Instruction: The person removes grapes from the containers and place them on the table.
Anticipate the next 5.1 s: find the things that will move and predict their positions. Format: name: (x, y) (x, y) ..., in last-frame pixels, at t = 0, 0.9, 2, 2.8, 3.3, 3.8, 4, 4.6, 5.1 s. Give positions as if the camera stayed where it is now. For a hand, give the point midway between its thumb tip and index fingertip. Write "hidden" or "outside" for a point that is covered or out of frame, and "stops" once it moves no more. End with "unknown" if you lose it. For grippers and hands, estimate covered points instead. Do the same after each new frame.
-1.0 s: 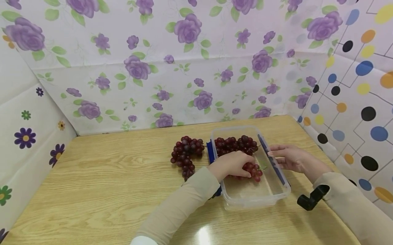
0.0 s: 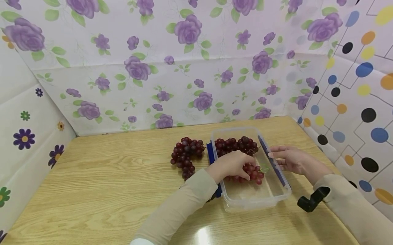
light red grape bunch: (248, 174) (247, 172) (241, 164) (237, 159) (236, 157) (234, 156) (232, 155) (229, 151) (224, 146)
left hand: (248, 173) (251, 168) (243, 160) (238, 155) (235, 151) (232, 147) (231, 145) (226, 141) (221, 136)

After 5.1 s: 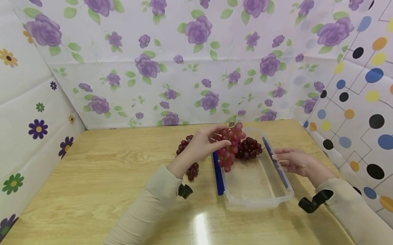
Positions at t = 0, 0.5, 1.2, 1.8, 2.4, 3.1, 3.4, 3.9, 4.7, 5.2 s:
light red grape bunch: (230, 145) (220, 141) (203, 143) (187, 150) (174, 155) (166, 161) stops
left hand: (227, 135) (217, 133) (201, 133) (185, 139) (172, 145) (164, 151) (163, 151) (163, 151) (161, 148) (162, 147)

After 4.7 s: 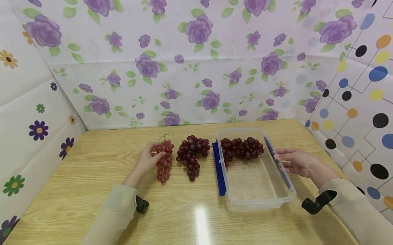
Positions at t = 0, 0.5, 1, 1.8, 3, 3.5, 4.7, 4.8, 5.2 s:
left hand: (162, 148) (163, 147) (163, 147) (160, 146) (162, 143) (169, 142) (189, 138) (190, 138) (198, 138)

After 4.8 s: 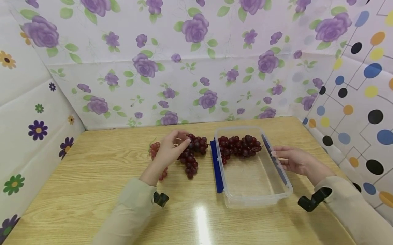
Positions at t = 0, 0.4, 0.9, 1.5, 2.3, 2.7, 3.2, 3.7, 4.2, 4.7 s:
left hand: (188, 136) (196, 137) (207, 137) (219, 138) (230, 138) (233, 140) (237, 142) stops

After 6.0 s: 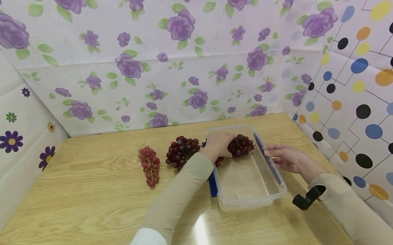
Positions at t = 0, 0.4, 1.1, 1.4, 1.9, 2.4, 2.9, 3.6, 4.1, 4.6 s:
left hand: (229, 147) (229, 147) (230, 145) (231, 144) (231, 145) (231, 143) (230, 144) (231, 142) (231, 139) (230, 135)

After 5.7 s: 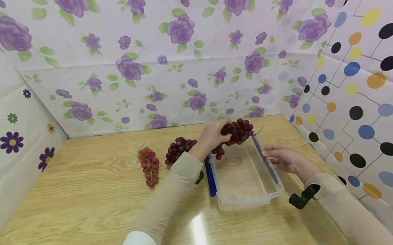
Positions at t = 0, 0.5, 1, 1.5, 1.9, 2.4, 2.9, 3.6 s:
dark purple grape bunch: (232, 135) (230, 131) (227, 128) (223, 125) (218, 125) (209, 128) (199, 130) (186, 134)
left hand: (229, 129) (225, 126) (222, 123) (218, 121) (212, 122) (203, 125) (194, 127) (180, 130)

